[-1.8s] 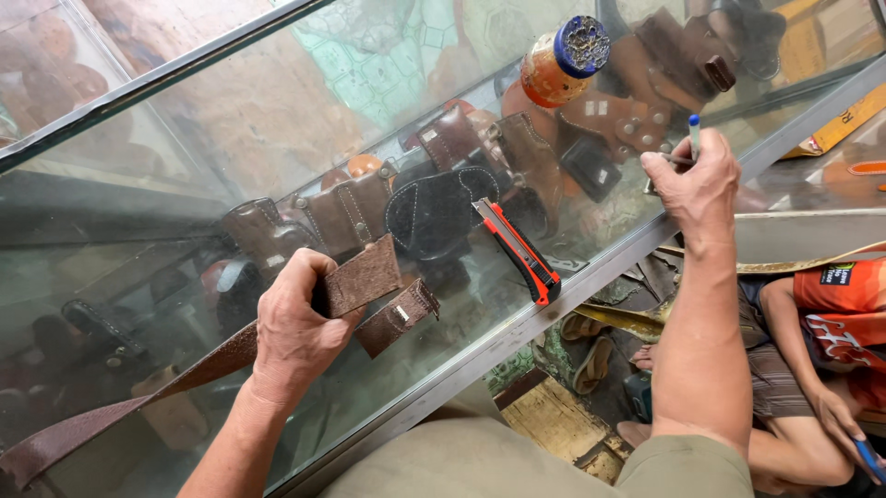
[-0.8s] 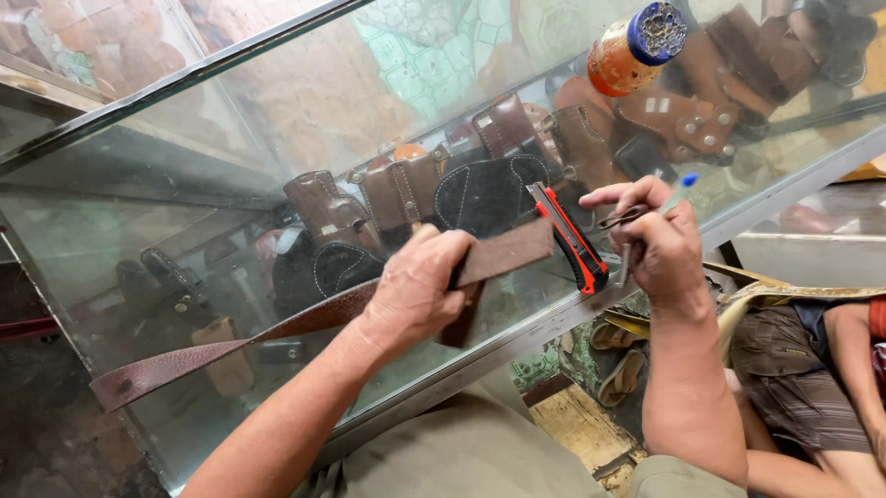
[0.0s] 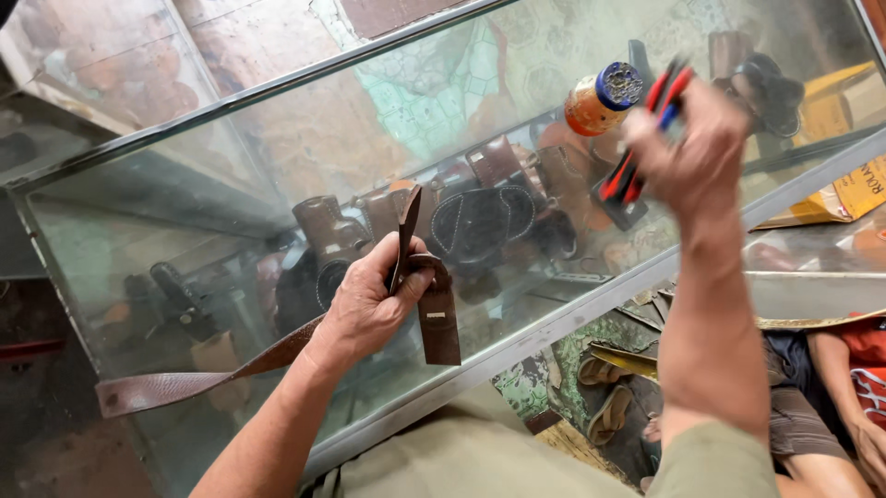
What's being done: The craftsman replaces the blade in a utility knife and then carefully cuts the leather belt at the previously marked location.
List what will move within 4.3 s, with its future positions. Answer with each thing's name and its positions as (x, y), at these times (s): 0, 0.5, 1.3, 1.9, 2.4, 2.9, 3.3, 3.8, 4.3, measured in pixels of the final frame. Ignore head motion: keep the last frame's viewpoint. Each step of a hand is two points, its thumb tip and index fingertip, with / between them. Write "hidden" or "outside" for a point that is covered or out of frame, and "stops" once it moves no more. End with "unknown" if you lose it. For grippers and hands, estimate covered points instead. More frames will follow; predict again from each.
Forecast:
long brown leather belt: (284, 349) (216, 444) outside outside outside outside outside outside outside
short brown leather belt piece: (436, 313) (369, 355) outside outside outside outside outside outside outside
red and black utility knife: (647, 134) (609, 96) (463, 129) outside outside outside outside outside hidden
amber jar with blue lid: (602, 100) (580, 115) (417, 157) outside outside outside outside outside outside
pen with blue cap: (669, 116) (613, 42) (431, 109) outside outside outside outside outside outside
silver metal belt buckle: (635, 180) (657, 117) hidden hidden hidden hidden hidden hidden hidden
left hand: (426, 280)/(426, 270) (342, 335)/(340, 328) outside outside outside outside unknown
right hand: (647, 114)/(651, 126) (578, 100)/(632, 105) (436, 166)/(440, 77) outside outside outside outside outside outside

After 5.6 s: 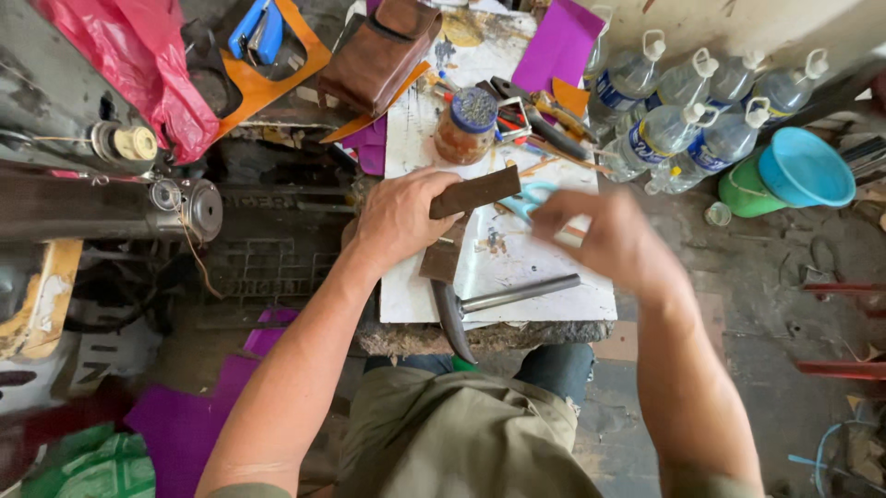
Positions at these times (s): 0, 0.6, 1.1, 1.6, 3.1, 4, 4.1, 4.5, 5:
long brown leather belt: (464, 196) (382, 210) (481, 236) (512, 259) (503, 249) stops
short brown leather belt piece: (443, 253) (493, 232) (492, 201) stops
brown leather pouch: (379, 55) (379, 55) (379, 55) (379, 55) (605, 285) (537, 389) (546, 392) (559, 376) (590, 383)
dark metal hammer: (491, 299) (513, 279) (500, 269) (490, 258) stops
left hand: (458, 227)/(466, 189) (494, 200)/(507, 164) (507, 271)/(487, 224) (743, 340)/(796, 240) (570, 376)/(584, 270) (563, 401)/(551, 381) (564, 412)/(553, 392) (577, 385)/(561, 360) (624, 408)/(607, 368)
right hand: (535, 249)/(531, 225) (545, 284)/(543, 262) (523, 273)/(526, 256) (663, 248)/(688, 251) (613, 333)/(676, 278) (602, 371)/(608, 364) (656, 355)/(666, 355) (600, 375)/(604, 370) (631, 400)/(621, 385)

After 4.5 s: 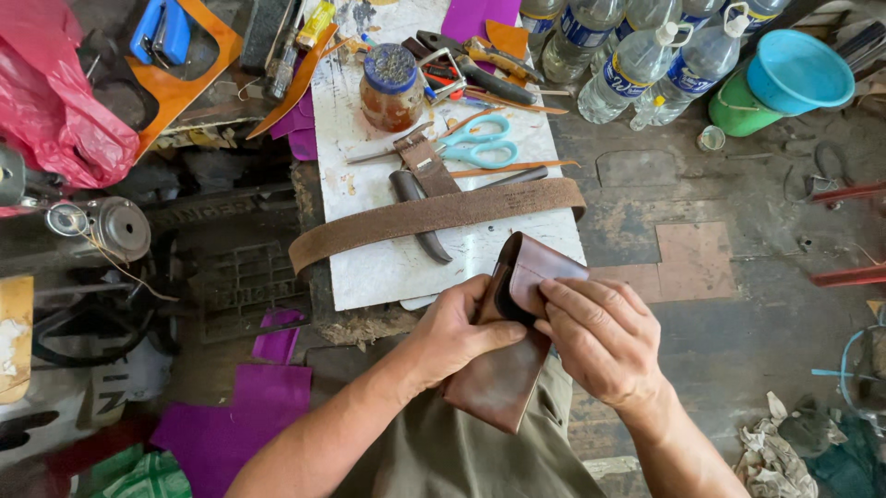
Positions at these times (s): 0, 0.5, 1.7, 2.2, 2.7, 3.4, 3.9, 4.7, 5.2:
long brown leather belt: (436, 213) (436, 213) (436, 213) (436, 213) (436, 213) (436, 213) (483, 248) (501, 368) (512, 388)
brown leather pouch: (512, 332) (545, 335) outside hidden hidden hidden hidden hidden hidden
left hand: (530, 338)/(515, 316) (572, 355)/(557, 316) outside outside outside (489, 276)/(500, 277) (434, 269)/(424, 243) (364, 484)/(374, 468) (505, 327)/(515, 320)
right hand: (538, 325)/(544, 319) (570, 346)/(564, 332) outside unknown

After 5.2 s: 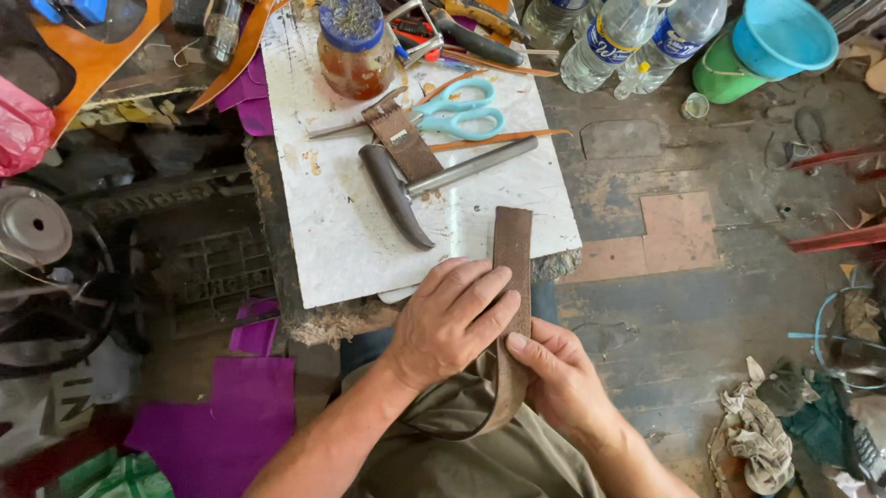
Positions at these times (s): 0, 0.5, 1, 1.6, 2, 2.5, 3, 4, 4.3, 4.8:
long brown leather belt: (512, 373) (486, 314) (476, 304) (476, 291) (477, 288) (480, 309) (562, 296) (562, 266) stops
red and black utility knife: (417, 41) (417, 41) (417, 41) (417, 41) (406, 33) outside (693, 223) (627, 294) (617, 292) (658, 269)
left hand: (504, 310)/(514, 302) (497, 290)/(499, 280) (473, 271)/(476, 266) (475, 277)/(481, 268) (476, 274)/(481, 266) (483, 284)/(487, 274) (554, 258)/(553, 256) (545, 271)/(548, 265) (547, 271)/(550, 263) (542, 278)/(550, 270)
right hand: (515, 348)/(504, 354) (495, 125)/(498, 125) (475, 16)/(479, 19) (412, 3)/(463, 20) (406, 35)/(400, 27) outside (688, 277)/(669, 236) (622, 322)/(637, 301) (609, 320)/(632, 298) (633, 293)/(621, 292)

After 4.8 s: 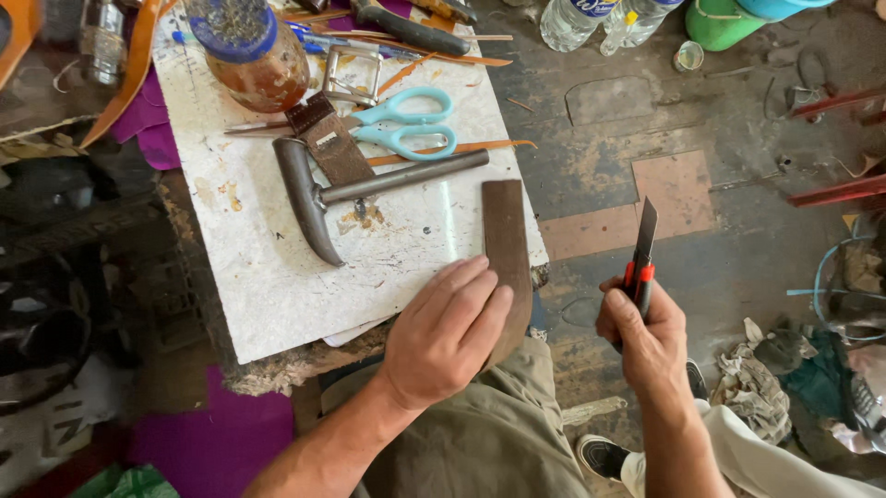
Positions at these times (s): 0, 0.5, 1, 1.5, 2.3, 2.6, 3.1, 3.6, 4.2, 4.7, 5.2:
long brown leather belt: (518, 311) (367, 358) (373, 355) (385, 371) (225, 409) (241, 366) (246, 364) (250, 364) (286, 357) stops
short brown leather belt piece: (330, 142) (330, 142) (330, 142) (330, 142) (330, 142) (330, 142) (329, 148) (337, 149) (491, 214) (549, 231) (574, 249)
red and black utility knife: (638, 277) (614, 281) (616, 278) (623, 279) (281, 271) (316, 277) stops
left hand: (502, 310)/(511, 300) (391, 316)/(387, 296) (399, 303)/(393, 299) (414, 319)/(412, 317) (230, 386)/(210, 377) (218, 321)/(221, 310) (252, 333)/(235, 309) (254, 339)/(240, 314) (285, 324)/(262, 310) (289, 314)/(258, 312) (294, 309)/(259, 310)
right hand: (614, 302)/(602, 298) (594, 305)/(579, 305) (596, 303)/(581, 299) (605, 303)/(588, 299) (310, 298)/(293, 258) (303, 284)/(300, 260) (347, 173)/(355, 134) (352, 120)/(341, 101) (519, 248)/(539, 223) (588, 269)/(593, 244) (617, 292)/(629, 264)

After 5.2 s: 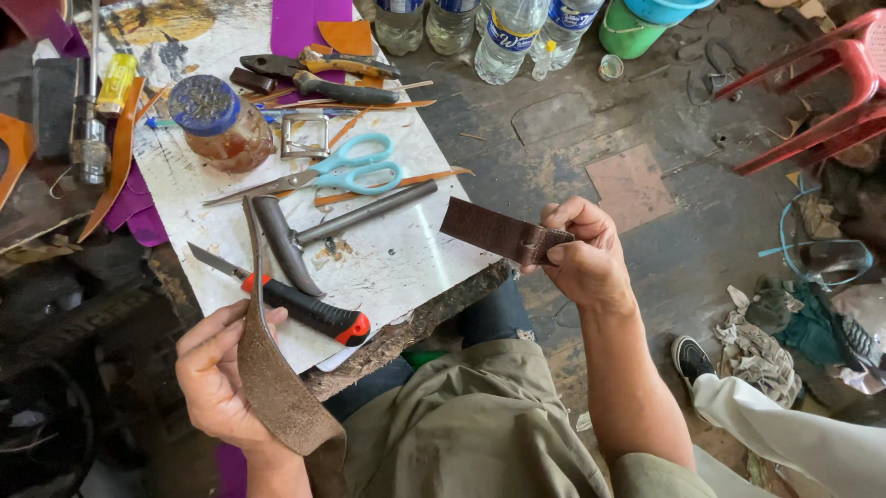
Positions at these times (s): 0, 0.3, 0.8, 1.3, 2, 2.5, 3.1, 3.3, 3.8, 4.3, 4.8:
long brown leather belt: (271, 380) (272, 382) (457, 438) (460, 433) (443, 423) (441, 423) (433, 430) (434, 431) (443, 435) (436, 436) (409, 421)
short brown leather belt piece: (505, 234) (514, 232) (605, 284) (517, 355) (490, 345) (489, 342) (483, 347) (484, 347) (491, 348) (483, 353) (459, 321)
left hand: (272, 333)/(240, 338) (272, 336)/(241, 340) (512, 428)/(470, 318) (525, 373)/(527, 365) (487, 349)/(507, 359) (486, 348)/(504, 358) (485, 354)/(495, 366) (484, 357)/(494, 372) (491, 360)/(505, 366) (481, 359)/(504, 361) (474, 363)/(461, 327)
right hand: (553, 263)/(556, 237) (552, 268)/(562, 246) (595, 311)/(577, 258) (550, 304)/(550, 310) (516, 296)/(519, 280) (529, 283)/(522, 273) (527, 281)/(518, 275) (525, 283)/(517, 281) (531, 281)/(522, 279) (532, 280)/(525, 286) (505, 310)/(501, 303)

